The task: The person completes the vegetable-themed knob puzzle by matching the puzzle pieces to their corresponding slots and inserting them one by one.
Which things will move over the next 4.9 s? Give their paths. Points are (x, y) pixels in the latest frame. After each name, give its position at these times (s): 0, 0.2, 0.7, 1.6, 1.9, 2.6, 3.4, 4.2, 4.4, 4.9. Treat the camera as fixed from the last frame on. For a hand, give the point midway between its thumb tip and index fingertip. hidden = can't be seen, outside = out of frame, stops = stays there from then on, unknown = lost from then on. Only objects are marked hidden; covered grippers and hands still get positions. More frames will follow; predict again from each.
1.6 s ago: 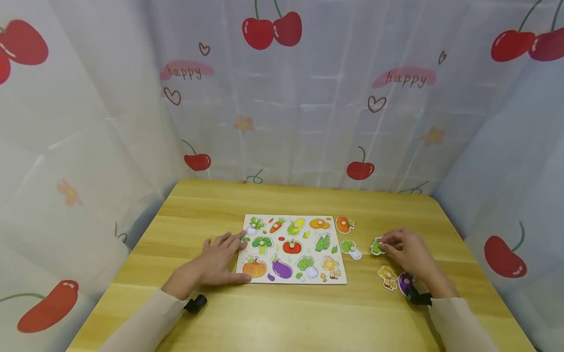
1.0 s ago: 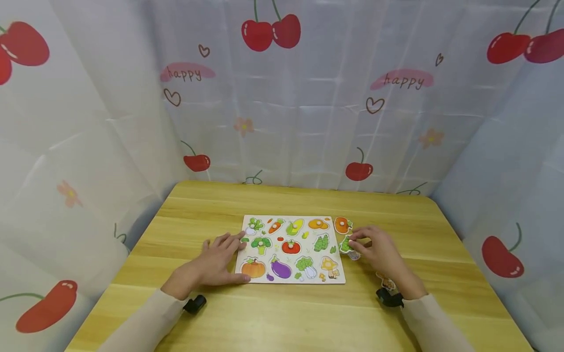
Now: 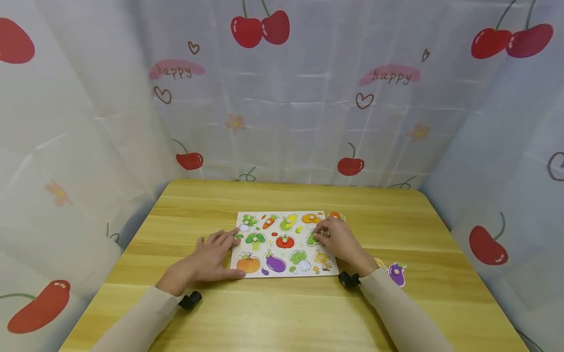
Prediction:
orange pumpkin puzzle piece: (335, 216) (335, 216) (335, 216) (335, 216) (335, 216) (335, 216) (333, 217) (335, 215) (333, 214) (314, 220)
right hand: (316, 236) (316, 236) (316, 236) (317, 233) (327, 222) (340, 215) (336, 218) (338, 215) (336, 215) (318, 222)

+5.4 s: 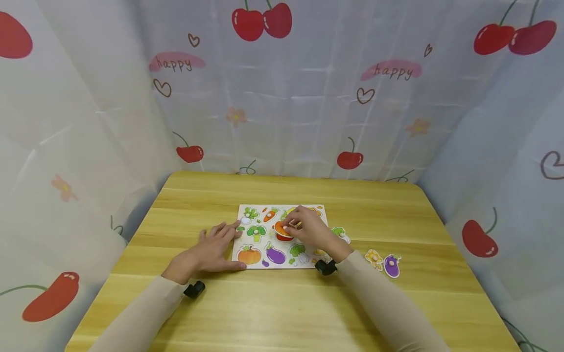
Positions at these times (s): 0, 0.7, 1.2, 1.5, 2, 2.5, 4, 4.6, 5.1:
orange pumpkin puzzle piece: (283, 230) (249, 254) stops
right hand: (286, 230) (253, 253) (250, 255) (250, 256) (250, 257) (251, 256) (373, 242) (391, 262) (391, 257)

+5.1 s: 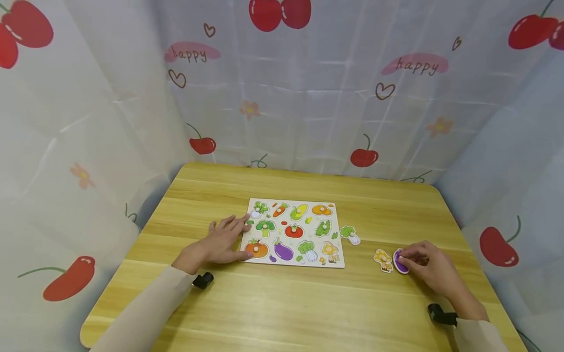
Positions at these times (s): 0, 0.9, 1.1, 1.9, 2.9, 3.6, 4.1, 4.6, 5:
purple eggplant puzzle piece: (401, 261) (347, 236) (335, 236) (286, 247) (281, 248) stops
right hand: (403, 261) (349, 237) (337, 236) (288, 247) (280, 251) (290, 248) (325, 233) (351, 231) (352, 234)

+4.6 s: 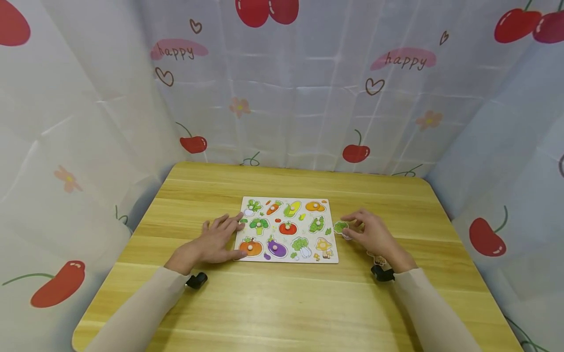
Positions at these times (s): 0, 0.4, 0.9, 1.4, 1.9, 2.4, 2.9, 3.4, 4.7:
green and white cabbage puzzle piece: (343, 230) (343, 230) (343, 229) (337, 229) (318, 237) (301, 245) stops
right hand: (345, 226) (346, 230) (347, 229) (341, 230) (322, 239) (305, 247) (303, 248) (303, 246) (309, 250)

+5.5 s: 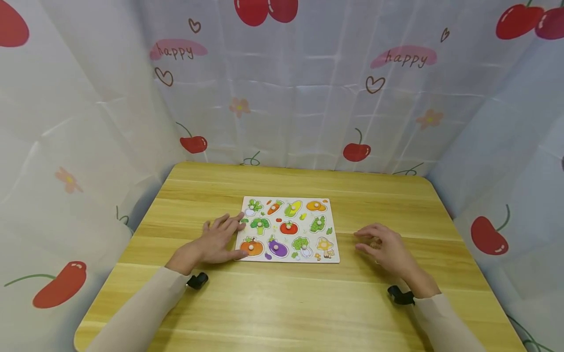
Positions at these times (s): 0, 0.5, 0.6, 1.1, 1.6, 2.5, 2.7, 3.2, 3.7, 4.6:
yellow mushroom puzzle piece: (377, 253) (377, 253) (377, 253) (377, 253) (375, 250) (339, 244) (332, 244) (326, 246) (324, 246) hidden
right hand: (357, 242) (381, 252) (381, 253) (379, 253) (376, 250) (341, 244) (334, 244) (328, 246) (327, 247) unknown

